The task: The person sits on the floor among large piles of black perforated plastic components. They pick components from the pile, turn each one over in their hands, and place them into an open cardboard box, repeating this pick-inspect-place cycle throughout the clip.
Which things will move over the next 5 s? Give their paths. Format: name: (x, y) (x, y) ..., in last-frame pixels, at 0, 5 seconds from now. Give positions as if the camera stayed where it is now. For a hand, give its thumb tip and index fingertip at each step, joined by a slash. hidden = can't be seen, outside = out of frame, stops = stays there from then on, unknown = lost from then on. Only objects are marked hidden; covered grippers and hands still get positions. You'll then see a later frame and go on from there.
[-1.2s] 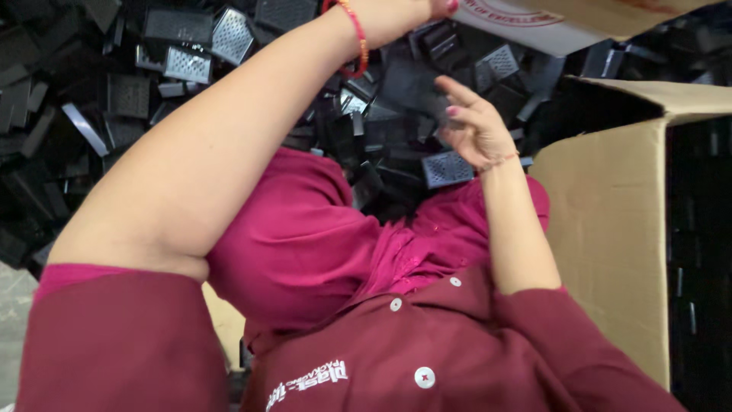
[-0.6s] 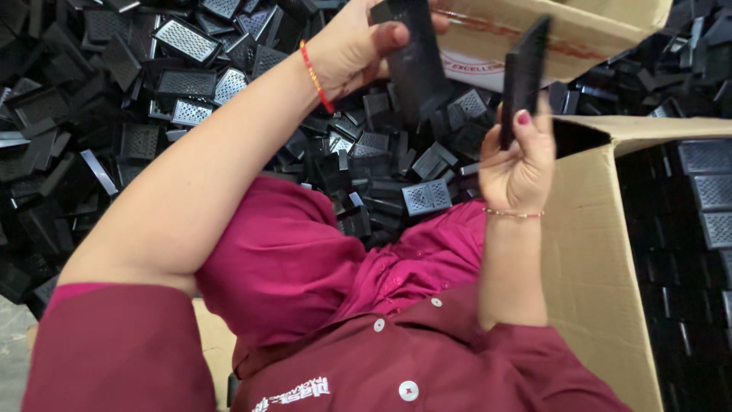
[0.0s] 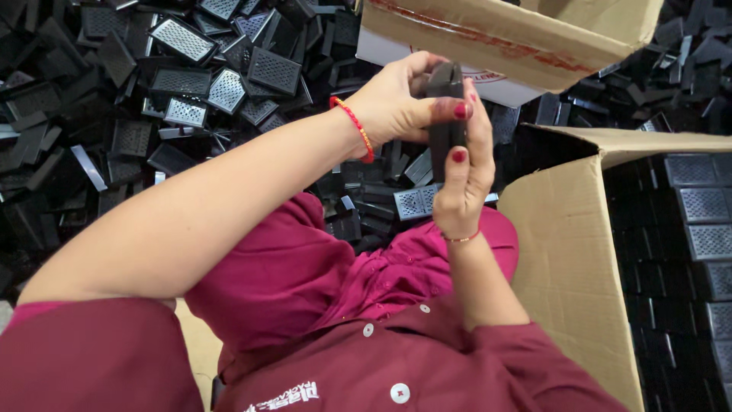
right hand: (460, 146)/(471, 96) (320, 183)/(319, 178)

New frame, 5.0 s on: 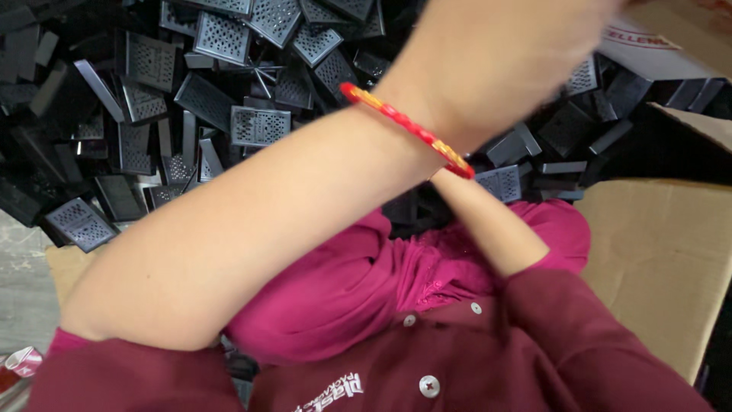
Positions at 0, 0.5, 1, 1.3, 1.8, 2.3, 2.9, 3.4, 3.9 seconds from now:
black perforated plastic case half: hidden (437, 128) (530, 144) (531, 144) (544, 157) (557, 158) (559, 162) (505, 165) (480, 183)
black perforated plastic case half: hidden hidden hidden hidden hidden (407, 14) (542, 133) (496, 162) (473, 185)
right hand: (371, 132)/(370, 124) (452, 132)/(450, 102) (580, 167)/(521, 126) (567, 163)/(527, 128) (588, 174)/(543, 146) (584, 188)/(561, 150) (573, 217)/(583, 158) (493, 191)/(521, 150) (469, 199)/(485, 164)

